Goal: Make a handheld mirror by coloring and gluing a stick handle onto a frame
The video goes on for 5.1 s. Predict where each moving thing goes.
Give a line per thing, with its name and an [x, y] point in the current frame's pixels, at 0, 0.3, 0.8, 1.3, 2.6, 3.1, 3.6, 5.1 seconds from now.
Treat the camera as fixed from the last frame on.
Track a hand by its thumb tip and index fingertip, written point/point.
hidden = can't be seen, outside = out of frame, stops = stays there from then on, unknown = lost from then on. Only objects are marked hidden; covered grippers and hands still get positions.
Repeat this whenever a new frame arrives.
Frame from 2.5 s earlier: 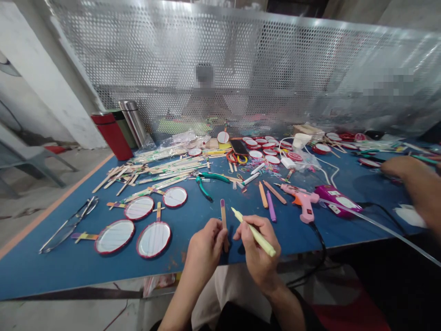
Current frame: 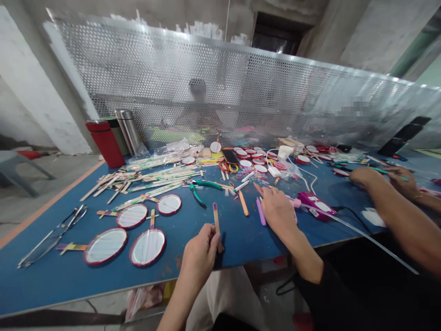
wooden craft stick with purple tip: [216, 219] [217, 219] [211, 217] [206, 215] [214, 217] stops
pale yellow highlighter: hidden [266, 212] [266, 212] [266, 212] [266, 212] [257, 205] [266, 206] [259, 208]
dusty pink marker: [259, 190] [235, 216] hidden hidden hidden hidden hidden hidden
left hand: [218, 233]/[219, 239] [218, 233]/[219, 240] [213, 229]/[215, 234] [212, 227]/[212, 232] [218, 231]/[217, 238] stops
right hand: [266, 198]/[263, 193] [242, 219]/[234, 211] [232, 228]/[226, 227] unknown

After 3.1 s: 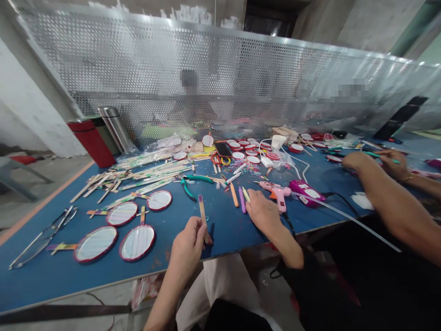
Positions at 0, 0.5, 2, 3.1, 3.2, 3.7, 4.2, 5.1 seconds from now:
white marker with green end: [240, 168] [240, 168] hidden [236, 211] [233, 225] [228, 230] [223, 231] [226, 229]
right hand: [250, 201]/[249, 197] [255, 202]/[255, 187] [241, 167]/[240, 165] [229, 213]/[226, 209] [222, 218]/[224, 221] [219, 221]/[218, 225] [212, 226]/[213, 225] [216, 220]/[217, 224]

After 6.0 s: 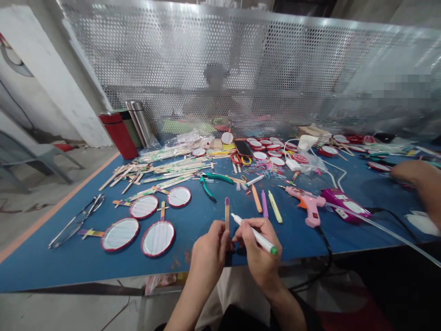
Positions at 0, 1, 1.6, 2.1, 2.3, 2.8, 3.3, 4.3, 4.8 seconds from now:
white marker with green end: [255, 234] [253, 239] [253, 237] [254, 238] [255, 238] [254, 237] [251, 228] [226, 165] [226, 165]
right hand: [244, 224]/[243, 229] [241, 227]/[240, 231] [241, 226]/[241, 231] [242, 226]/[242, 232] [243, 226]/[242, 232] [242, 225]/[242, 234] [240, 221]/[236, 220] [253, 162]/[252, 162] [222, 158]/[223, 154]

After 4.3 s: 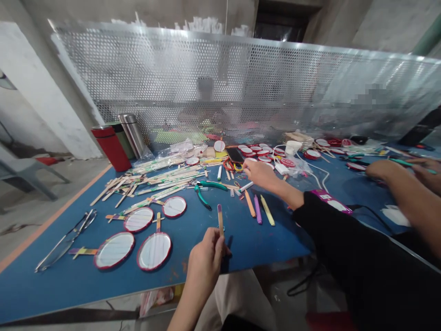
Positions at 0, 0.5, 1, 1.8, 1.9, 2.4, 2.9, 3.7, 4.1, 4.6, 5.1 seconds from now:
wooden craft stick with purple tip: [220, 220] [220, 220] [221, 221] [202, 215] [206, 215] [210, 214] [214, 214] [215, 216] stops
bright yellow marker: [211, 160] [211, 160] [215, 174] [236, 243] [233, 243] [247, 239] [251, 237] [273, 227] [283, 215] [278, 203] [272, 217]
left hand: [223, 236]/[225, 243] [221, 238]/[224, 244] [221, 237]/[225, 244] [211, 226]/[212, 233] [213, 227]/[214, 233] [213, 229]/[214, 233] [215, 228]/[215, 232] [214, 228]/[216, 232] [216, 231]/[218, 236] stops
right hand: [245, 169]/[244, 169] [216, 166]/[216, 162] unknown

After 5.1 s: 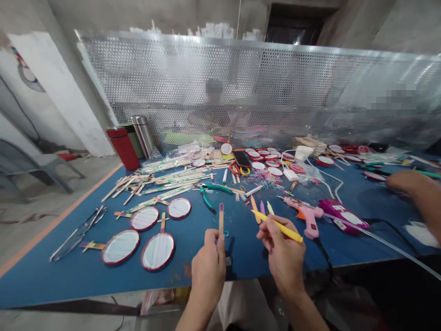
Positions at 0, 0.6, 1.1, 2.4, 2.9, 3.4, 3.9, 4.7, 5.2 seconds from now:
wooden craft stick with purple tip: [221, 220] [222, 220] [224, 221] [224, 222] [223, 220] [226, 222] [217, 219] [211, 217] [213, 219]
bright yellow marker: [278, 227] [255, 239] [249, 238] [250, 239] [254, 240] [251, 238] [261, 248] [243, 254] [286, 201]
right hand: [268, 217]/[269, 218] [245, 232]/[243, 230] [240, 232]/[237, 228] [242, 232]/[239, 229] [244, 234]/[242, 229] [241, 232]/[240, 228] [257, 239]/[252, 245] [231, 247]/[234, 259] [278, 199]/[274, 197]

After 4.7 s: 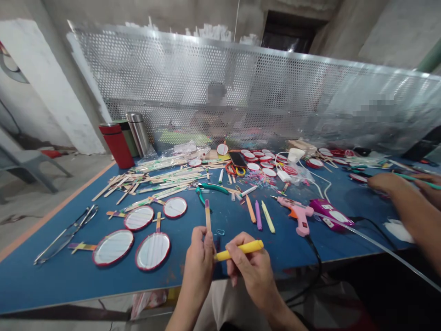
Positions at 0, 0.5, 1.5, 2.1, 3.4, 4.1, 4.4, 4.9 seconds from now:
wooden craft stick with purple tip: [208, 216] [209, 218] [213, 219] [215, 219] [216, 220] stops
pale yellow highlighter: [268, 217] [268, 217] hidden hidden hidden [261, 207] [258, 222] [246, 235]
bright yellow marker: [239, 251] [280, 200] hidden hidden [266, 206] stops
orange highlighter: [251, 209] [251, 209] [251, 209] [244, 218] [253, 214] [244, 212] stops
right hand: [228, 244]/[230, 257] [273, 198]/[269, 196] [247, 203]/[248, 207] [243, 209]/[246, 212] [254, 215]/[246, 208] [267, 213]/[262, 199] [257, 214]/[250, 208] [233, 228]/[228, 222]

